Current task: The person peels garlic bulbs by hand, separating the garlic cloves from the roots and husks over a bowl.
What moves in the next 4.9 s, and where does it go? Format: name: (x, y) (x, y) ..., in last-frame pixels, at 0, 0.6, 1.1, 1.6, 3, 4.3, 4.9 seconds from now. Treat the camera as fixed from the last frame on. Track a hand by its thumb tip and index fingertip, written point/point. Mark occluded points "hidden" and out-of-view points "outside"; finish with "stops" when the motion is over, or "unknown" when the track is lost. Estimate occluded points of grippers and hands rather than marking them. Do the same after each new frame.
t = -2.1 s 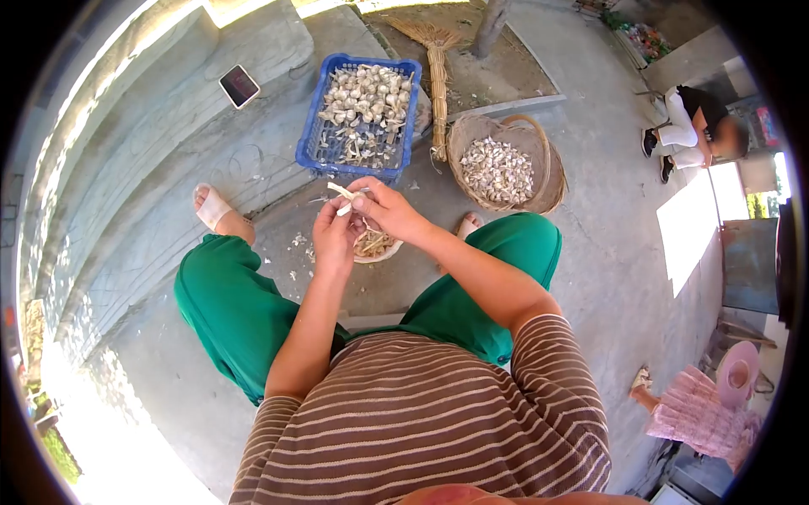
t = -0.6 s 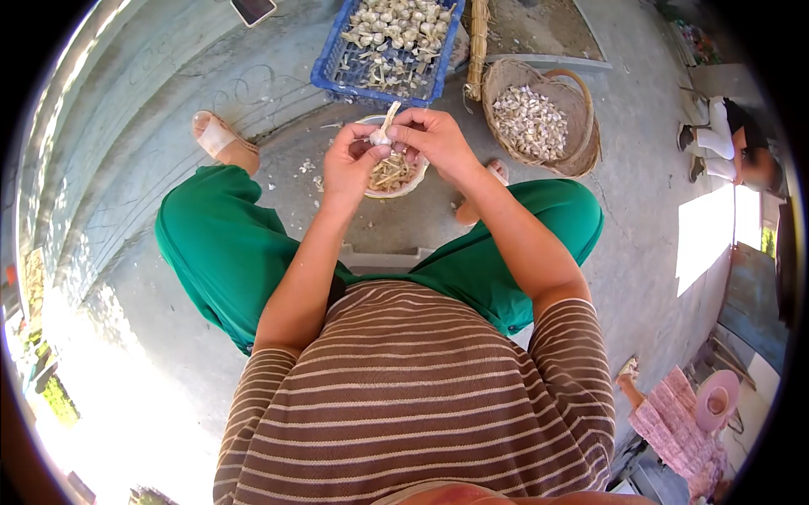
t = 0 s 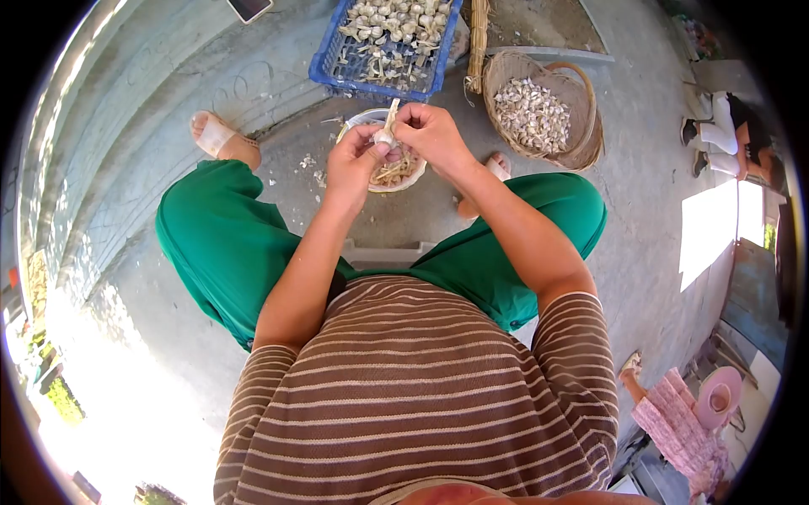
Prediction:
garlic bulb with dry stalk: (383, 135) (377, 138) (381, 140) (380, 145) (384, 131) (386, 110) (409, 86)
left hand: (385, 145)/(385, 132) (365, 138)/(378, 132) (368, 139)/(379, 135) (374, 148)/(380, 142) (381, 143)/(382, 125) (385, 123)/(380, 106) (411, 96)/(411, 78)
right hand: (394, 128)/(395, 131) (399, 125)/(403, 125) (386, 130)/(384, 126) (386, 138)/(385, 137) (387, 134)/(376, 132) (400, 113)/(384, 106) (426, 83)/(418, 87)

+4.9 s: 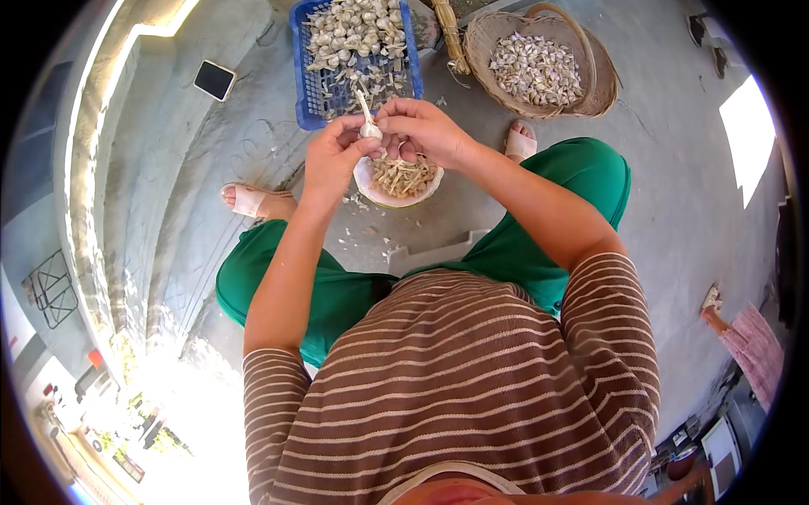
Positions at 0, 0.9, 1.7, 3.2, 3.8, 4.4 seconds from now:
garlic bulb with dry stalk: (370, 130) (362, 139) (371, 146) (364, 143) (369, 145) (374, 148)
left hand: (376, 139)/(371, 118) (370, 151)/(362, 136) (372, 158)/(372, 140) (369, 151)/(361, 139) (367, 147)/(364, 142) (370, 147)/(369, 143)
right hand: (383, 122)/(380, 125) (377, 141)/(371, 137) (377, 145)/(371, 141) (370, 136)/(369, 145) (374, 142)/(371, 147) (377, 150)/(371, 150)

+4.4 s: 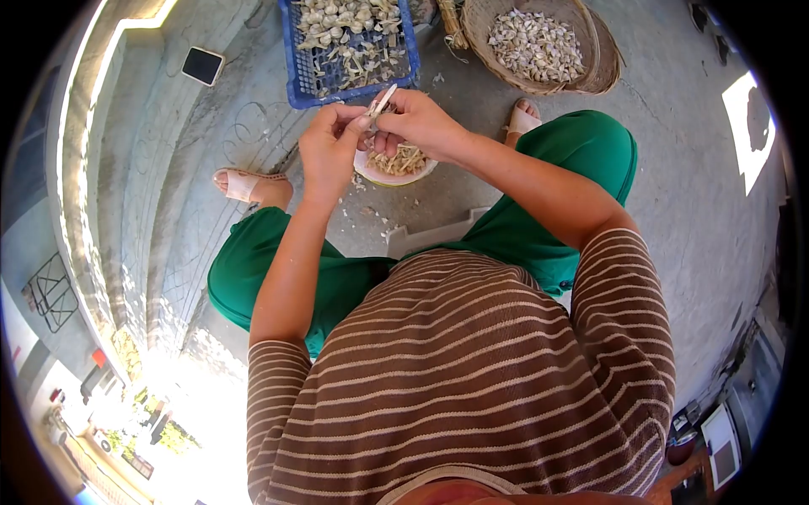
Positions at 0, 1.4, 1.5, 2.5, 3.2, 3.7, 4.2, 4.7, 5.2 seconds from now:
left hand: (364, 120)/(363, 117) (365, 124)/(360, 118) (365, 126)/(361, 120) (359, 130)/(366, 132) (352, 118)/(356, 128) (350, 121)/(355, 117) (366, 121)/(374, 124) (364, 133)/(366, 146) (363, 130)/(375, 126)
right hand: (372, 123)/(366, 123) (371, 123)/(367, 123) (371, 128)/(372, 131) (373, 115)/(363, 122) (371, 105)/(355, 107) (367, 107)/(360, 120) (367, 115)/(354, 128) (380, 110)/(365, 111) (379, 98)/(377, 112)

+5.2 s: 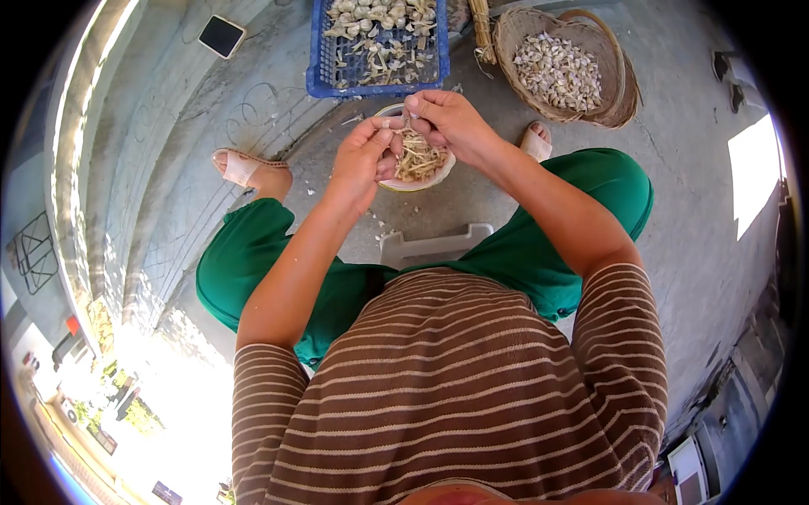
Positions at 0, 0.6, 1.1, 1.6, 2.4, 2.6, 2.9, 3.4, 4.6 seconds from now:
garlic bulb with dry stalk: (397, 129) (388, 140) (399, 126) (375, 131) hidden hidden hidden hidden hidden
garlic bulb with dry stalk: hidden hidden hidden hidden hidden hidden hidden (365, 30) (368, 137)
left hand: (392, 131)/(404, 129) (377, 114)/(396, 120) (384, 129)/(387, 111) (370, 110)/(383, 102) (405, 114)/(410, 109) (394, 105)/(406, 109) (386, 98)/(392, 93) (356, 96)/(365, 88) (373, 145)/(366, 131)
right hand: (413, 100)/(408, 115) (399, 121)/(389, 124) (430, 83)/(396, 90) (423, 99)/(408, 104) (566, 53)/(549, 52) (515, 56)/(508, 52) (403, 34)/(398, 33) (370, 30)/(361, 18) (383, 130)/(378, 131)

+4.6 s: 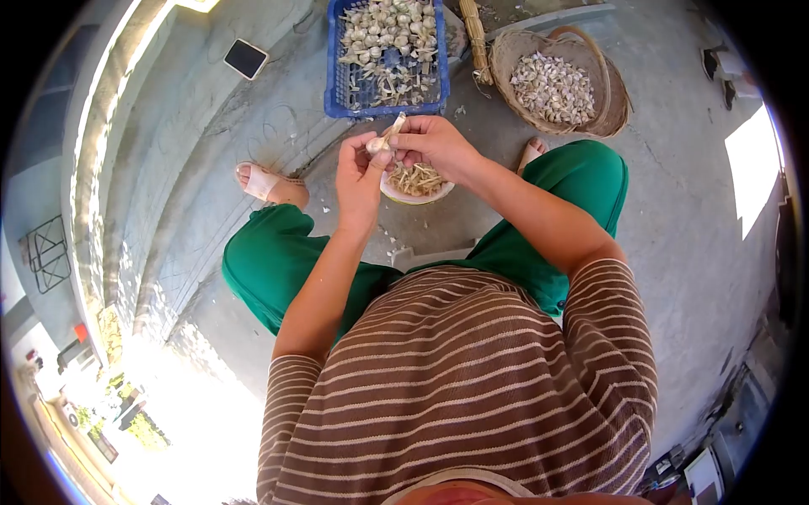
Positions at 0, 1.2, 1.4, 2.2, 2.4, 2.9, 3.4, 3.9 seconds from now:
garlic bulb with dry stalk: (379, 144) (388, 155) (390, 153) (390, 158) (386, 156) (387, 151) (392, 154) (382, 148)
left hand: (384, 149)/(377, 138) (371, 150)/(387, 144) (376, 149)/(386, 145) (380, 158)/(390, 152) (376, 156)/(386, 147) (392, 157)/(387, 141) (396, 165)/(392, 141) (393, 158)/(381, 137)
right hand: (391, 137)/(387, 140) (400, 148)/(398, 149) (398, 148)/(395, 143) (405, 142)/(402, 135) (416, 149)/(412, 143) (389, 143)/(393, 144) (398, 148)/(398, 148) (403, 144)/(400, 140)

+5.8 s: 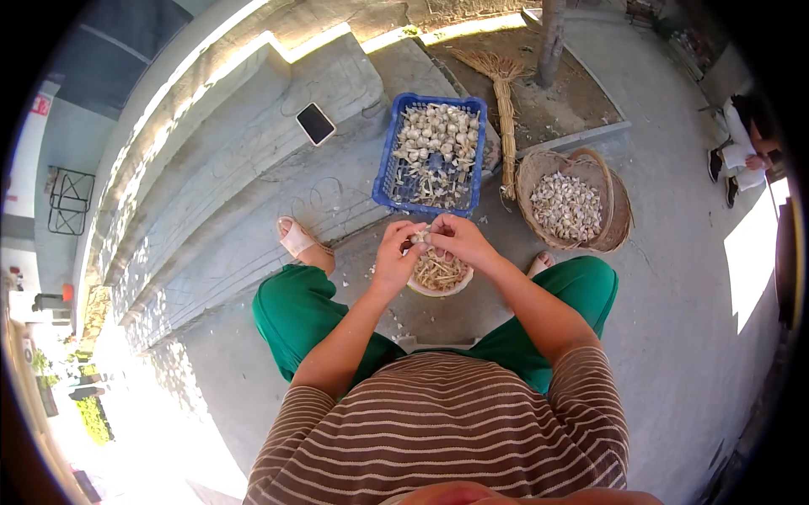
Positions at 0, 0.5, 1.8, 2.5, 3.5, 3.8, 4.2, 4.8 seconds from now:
left hand: (422, 246)/(421, 227) (418, 256)/(421, 239) (414, 221)/(416, 220) (402, 220)/(409, 224) (412, 228)/(419, 230) (409, 225)/(417, 226) (417, 229)/(423, 226) (423, 234)/(419, 228)
right hand: (431, 240)/(433, 237) (425, 251)/(422, 240) (431, 232)/(422, 227) (429, 217)/(418, 214) (430, 225)/(428, 221) (428, 226)/(429, 224) (428, 226)/(432, 226) (424, 231)/(431, 231)

